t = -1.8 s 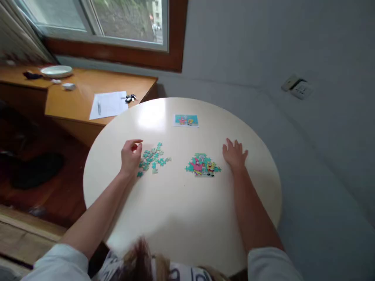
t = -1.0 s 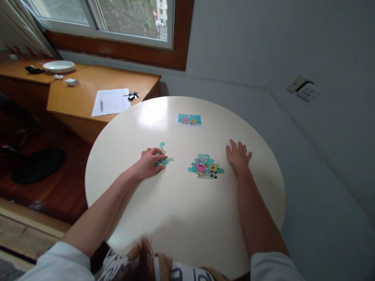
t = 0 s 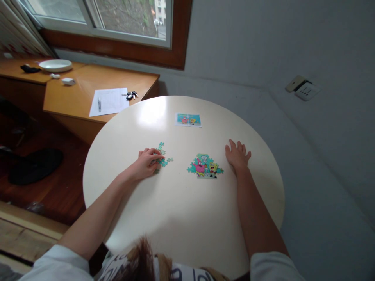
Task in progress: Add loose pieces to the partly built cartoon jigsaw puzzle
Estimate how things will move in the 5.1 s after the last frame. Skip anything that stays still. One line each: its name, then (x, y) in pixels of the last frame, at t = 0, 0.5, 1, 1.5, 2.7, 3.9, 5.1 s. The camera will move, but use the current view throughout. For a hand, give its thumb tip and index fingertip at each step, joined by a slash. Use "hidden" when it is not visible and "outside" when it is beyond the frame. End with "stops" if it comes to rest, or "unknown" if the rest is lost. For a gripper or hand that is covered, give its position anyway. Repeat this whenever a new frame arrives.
teal jigsaw piece: hidden hidden (154, 161) (155, 158) (149, 157) hidden (222, 153)
left hand: (155, 163)/(165, 160) (158, 163)/(162, 161) (158, 163)/(160, 163) (161, 159)/(162, 160) (155, 153)/(157, 154) (204, 156)/(201, 159) (191, 151)/(193, 152)

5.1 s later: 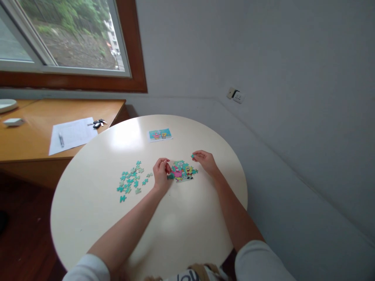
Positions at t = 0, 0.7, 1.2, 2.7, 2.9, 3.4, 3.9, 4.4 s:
teal jigsaw piece: (193, 156) (194, 162) (191, 165) stops
teal jigsaw piece: (171, 176) (171, 176) (171, 176) (171, 176) (171, 176) (170, 177) (168, 176) (127, 165)
left hand: (167, 161)/(168, 162) (165, 161)/(167, 163) (166, 161)/(168, 163) (166, 161)/(168, 163) (165, 162)/(167, 163) (168, 174)/(168, 172) (167, 179)/(169, 177) (128, 162)/(128, 161)
right hand: (193, 156)/(193, 155) (193, 163)/(191, 161) (193, 167)/(190, 166) (192, 167)/(189, 162) (193, 165)/(190, 160) (193, 163)/(191, 159) stops

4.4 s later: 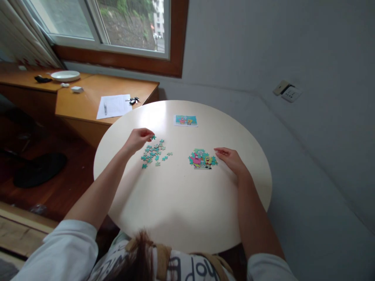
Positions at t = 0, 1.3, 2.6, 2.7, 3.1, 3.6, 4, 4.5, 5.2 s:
teal jigsaw piece: (144, 158) (144, 158) (145, 157) (144, 157) (144, 157) (143, 156) (143, 156) (146, 150) (185, 161)
left hand: (154, 137)/(154, 136) (143, 148)/(144, 149) (146, 159)/(146, 156) (145, 160)/(146, 157) (146, 160)/(144, 159) (146, 160)/(143, 158) (145, 158)/(141, 159) (149, 150)/(148, 150) (185, 159)/(184, 162)

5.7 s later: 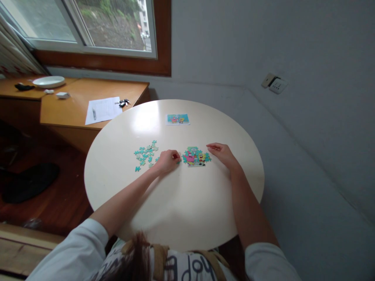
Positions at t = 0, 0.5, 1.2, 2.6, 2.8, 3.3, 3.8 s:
teal jigsaw piece: (179, 161) (181, 160) hidden (163, 170) stops
left hand: (179, 159)/(179, 161) (177, 160)/(180, 162) (173, 162)/(175, 164) (150, 148)/(151, 148) (148, 145)/(149, 146) (145, 146)/(147, 146) (145, 146)/(146, 147)

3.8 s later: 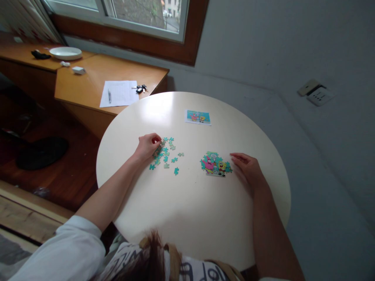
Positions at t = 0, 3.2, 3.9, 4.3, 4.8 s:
left hand: (160, 142)/(161, 143) (152, 139)/(154, 139) stops

